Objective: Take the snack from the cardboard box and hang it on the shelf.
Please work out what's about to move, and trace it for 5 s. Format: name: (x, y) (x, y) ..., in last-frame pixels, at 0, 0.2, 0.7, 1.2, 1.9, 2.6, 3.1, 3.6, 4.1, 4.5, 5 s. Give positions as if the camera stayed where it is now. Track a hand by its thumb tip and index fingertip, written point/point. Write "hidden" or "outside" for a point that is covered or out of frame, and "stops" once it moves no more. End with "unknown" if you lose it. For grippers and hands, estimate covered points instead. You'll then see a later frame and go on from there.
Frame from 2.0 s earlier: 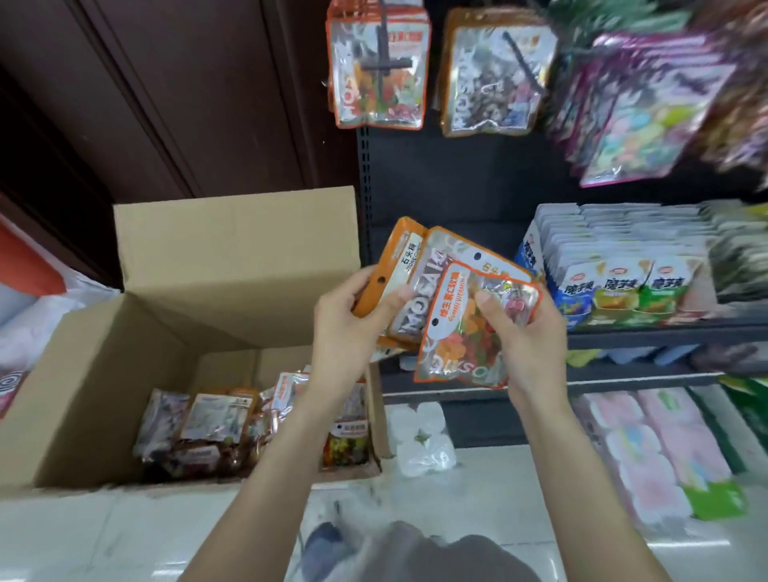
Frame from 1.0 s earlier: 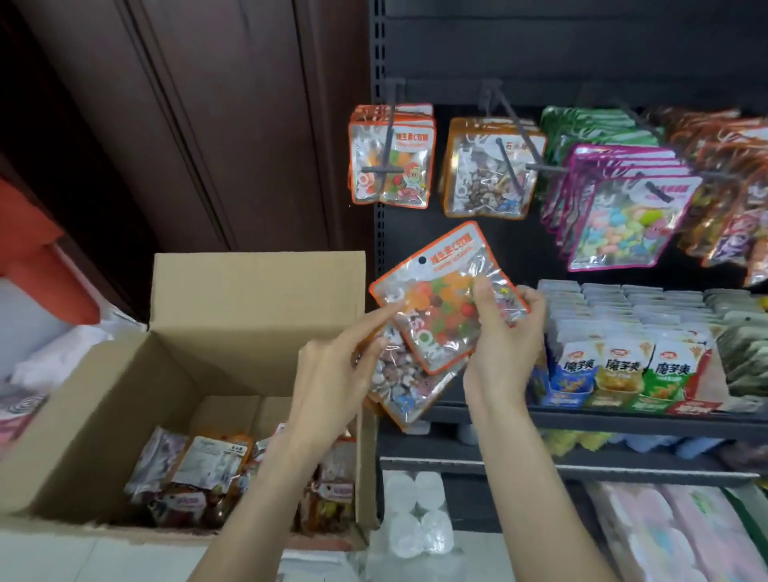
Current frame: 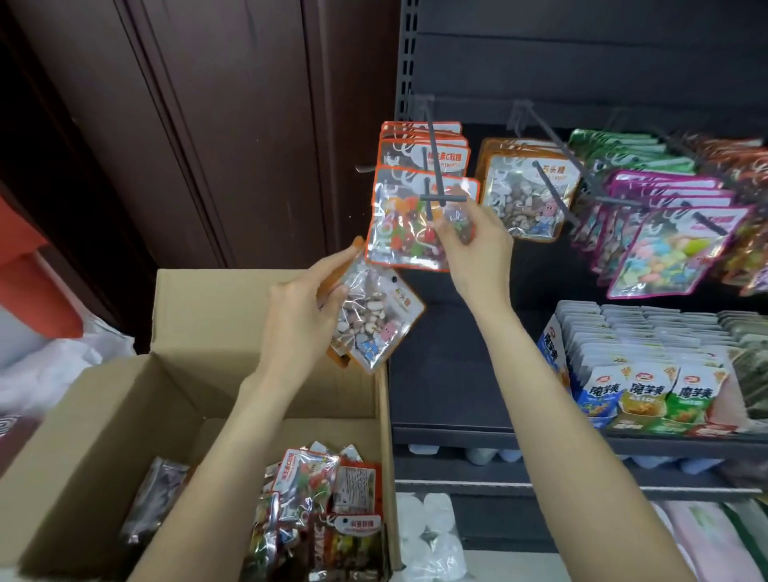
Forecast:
red-edged fruit gummy packet: (418, 221) (416, 189) (425, 185) stops
orange-edged stone candy packet: (372, 314) (353, 311) (416, 310) (497, 302) (567, 276) (581, 263) (534, 197) (564, 197) stops
orange-edged stone candy packet: (337, 282) (322, 280) (355, 301) (438, 308) (503, 322) (532, 335) (463, 294) (493, 327) (614, 288) (593, 266) (568, 253)
orange-edged stone candy packet: hidden hidden (371, 371) (441, 371) (468, 363) (481, 356) (428, 350) (466, 375) (479, 356) (524, 348) (503, 321)
left hand: (344, 284)/(348, 242) (327, 293)/(329, 256) (375, 300)/(359, 270) (423, 314)/(420, 269) (461, 304)/(493, 259) (478, 293)/(518, 241) (424, 286)/(435, 248) (472, 299)/(462, 275) (481, 316)/(491, 309) (534, 291)/(521, 278) (508, 257)/(502, 248)
right hand: (441, 215)/(451, 187) (436, 201)/(450, 158) (421, 322)/(434, 290) (508, 313)/(518, 300) (583, 273)/(599, 227) (564, 257)/(600, 218) (530, 211)/(552, 187) (489, 359)/(473, 309) (636, 289)/(649, 280) (608, 267)/(631, 267) (542, 267)/(586, 227)

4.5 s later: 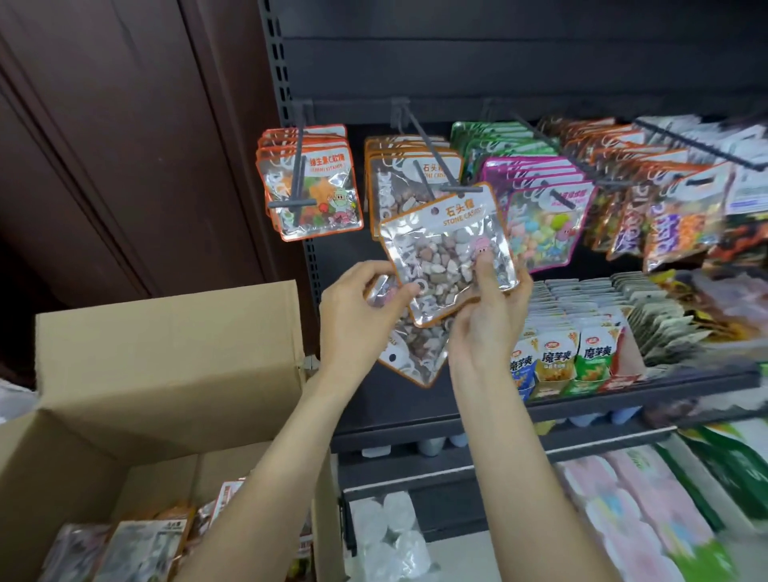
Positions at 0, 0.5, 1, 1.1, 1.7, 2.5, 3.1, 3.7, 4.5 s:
orange-edged stone candy packet: (448, 253) (432, 243) (414, 196) (416, 194) (416, 194) (416, 194) hidden hidden hidden
orange-edged stone candy packet: (414, 340) (396, 317) (360, 288) (365, 287) (457, 276) (440, 260) (414, 198) stops
left hand: (416, 283)/(403, 272) (392, 253)/(386, 245) (346, 279)/(336, 238) (346, 282)/(335, 242) (420, 287)/(390, 241) (420, 260)/(410, 213) (401, 223)/(387, 157) (397, 229)/(391, 170) (124, 522)/(135, 487)
right hand: (479, 251)/(501, 248) (425, 258)/(459, 214) (414, 230)/(442, 198) (421, 254)/(446, 223) (482, 282)/(515, 271) (458, 257)/(481, 215) (414, 224)/(440, 179) (414, 247)/(441, 203) (215, 488)/(204, 474)

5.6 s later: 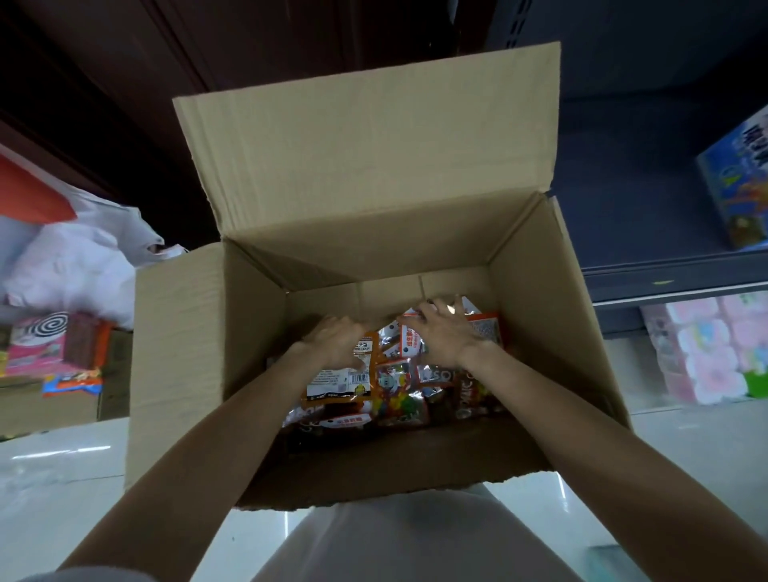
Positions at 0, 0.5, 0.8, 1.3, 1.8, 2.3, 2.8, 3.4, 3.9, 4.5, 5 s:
orange-edged stone candy packet: (341, 372) (352, 284) (366, 283) (668, 217) outside hidden outside hidden hidden hidden hidden
orange-edged stone candy packet: hidden (387, 224) (378, 193) (406, 239) (687, 237) outside outside outside outside outside outside
left hand: (364, 366)/(369, 327) (360, 252)/(338, 237) (360, 240)/(337, 223) (404, 227)/(401, 210) outside outside outside outside outside outside outside
right hand: (410, 361)/(398, 312) (390, 298)/(418, 228) (384, 289)/(427, 214) (646, 242)/(664, 207) outside outside outside outside outside outside outside

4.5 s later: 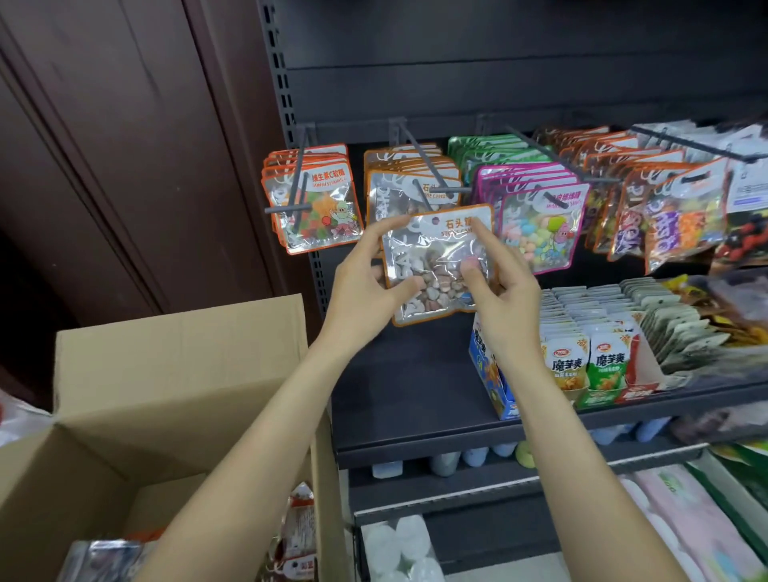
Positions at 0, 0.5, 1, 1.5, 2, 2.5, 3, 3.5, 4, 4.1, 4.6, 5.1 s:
orange-edged stone candy packet: (440, 264) (416, 222) (425, 220) stops
red-edged fruit gummy packet: (255, 533) (255, 533) (255, 533) (255, 533) (255, 533) (255, 533) (268, 531) (229, 438) (232, 417) (222, 417) (262, 434) (355, 426)
orange-edged stone candy packet: hidden hidden hidden hidden hidden hidden hidden (195, 422) (191, 398) (185, 400) (198, 416) (278, 448)
red-edged jelly bean packet: outside outside outside outside outside outside outside (139, 461) (86, 451) (69, 457) (128, 488) (260, 530)
orange-edged stone candy packet: hidden hidden hidden hidden hidden hidden hidden (167, 412) (120, 377) (118, 374) (187, 368) (270, 376)
left hand: (425, 278)/(413, 216) (396, 237)/(388, 188) (282, 313)/(287, 296) (142, 536)/(157, 497) (195, 559)/(206, 509) (226, 570)/(233, 510) (223, 538)/(234, 502) (139, 434)/(139, 425) (116, 407)/(98, 376) (120, 404)/(99, 370) (182, 434)/(193, 378) (290, 467)/(263, 392)
right hand: (466, 256)/(474, 218) (428, 252)/(445, 203) (388, 332)/(382, 309) (201, 505)/(197, 487) (234, 553)/(233, 481) (240, 535)/(237, 488) (254, 530)/(252, 480) (232, 424)/(226, 415) (226, 401)/(246, 395) (216, 405)/(237, 402) (264, 416)/(271, 421) (363, 407)/(359, 405)

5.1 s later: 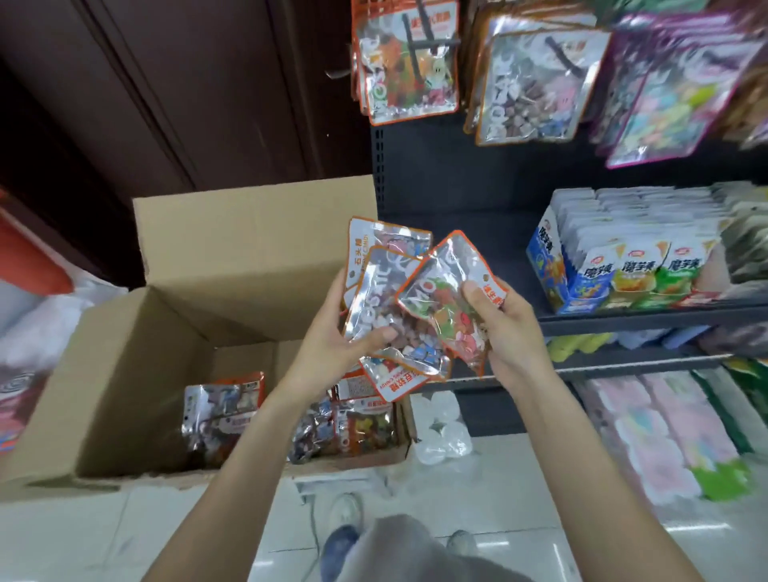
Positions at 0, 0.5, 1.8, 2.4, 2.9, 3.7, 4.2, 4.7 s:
red-edged fruit gummy packet: (454, 300) (459, 236) (416, 126) (405, 68) stops
orange-edged stone candy packet: (390, 312) (377, 263) (355, 217) (329, 210) (486, 223) (609, 135) (564, 114) (551, 77)
red-edged jelly bean packet: (394, 372) (372, 322) (323, 273) (328, 265) (431, 259) (562, 237) (521, 217) (510, 208)
orange-edged stone candy packet: hidden hidden hidden hidden (411, 199) (508, 165) (496, 159) (487, 154)
orange-edged stone candy packet: (382, 246) (347, 185) (315, 143) (279, 151) (404, 172) (500, 136) (487, 146) (464, 132)
left hand: (404, 328)/(372, 262) (371, 271)/(324, 197) (346, 231)/(309, 149) (322, 229)/(265, 165) (445, 272)/(394, 185) (512, 247)/(515, 168) (481, 231)/(504, 150) (482, 227)/(457, 153)
right hand: (464, 283)/(460, 281) (456, 212)/(505, 159) (412, 92)/(425, 63) (414, 142)/(421, 110) (488, 244)/(503, 222) (606, 128)/(640, 68) (564, 102)/(593, 56) (554, 111)/(566, 75)

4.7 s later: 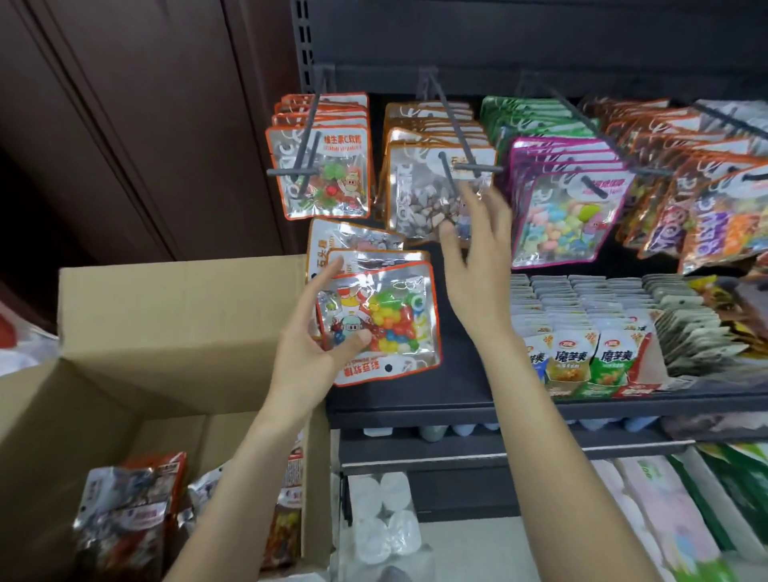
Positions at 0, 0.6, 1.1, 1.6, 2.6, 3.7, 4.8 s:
red-edged jelly bean packet: (379, 322) (469, 319) (474, 320) (441, 322) (310, 243) (320, 178) (320, 178)
orange-edged stone candy packet: (372, 260) (397, 323) (413, 363) (387, 364) (244, 261) (344, 324) (470, 267)
orange-edged stone candy packet: (348, 240) (379, 259) (384, 290) (336, 315) (217, 215) (267, 292) (466, 209)
left hand: (371, 330)/(340, 260) (393, 320)/(365, 270) (395, 337)/(398, 316) (354, 340)/(360, 331) (275, 265)/(247, 225) (275, 324)/(223, 264) (413, 210)/(442, 191)
right hand: (447, 221)/(460, 188) (488, 325)/(498, 301) (513, 312)/(546, 326) (446, 339)/(498, 284) (314, 239)/(337, 173) (351, 319)/(369, 306) (482, 262)/(502, 244)

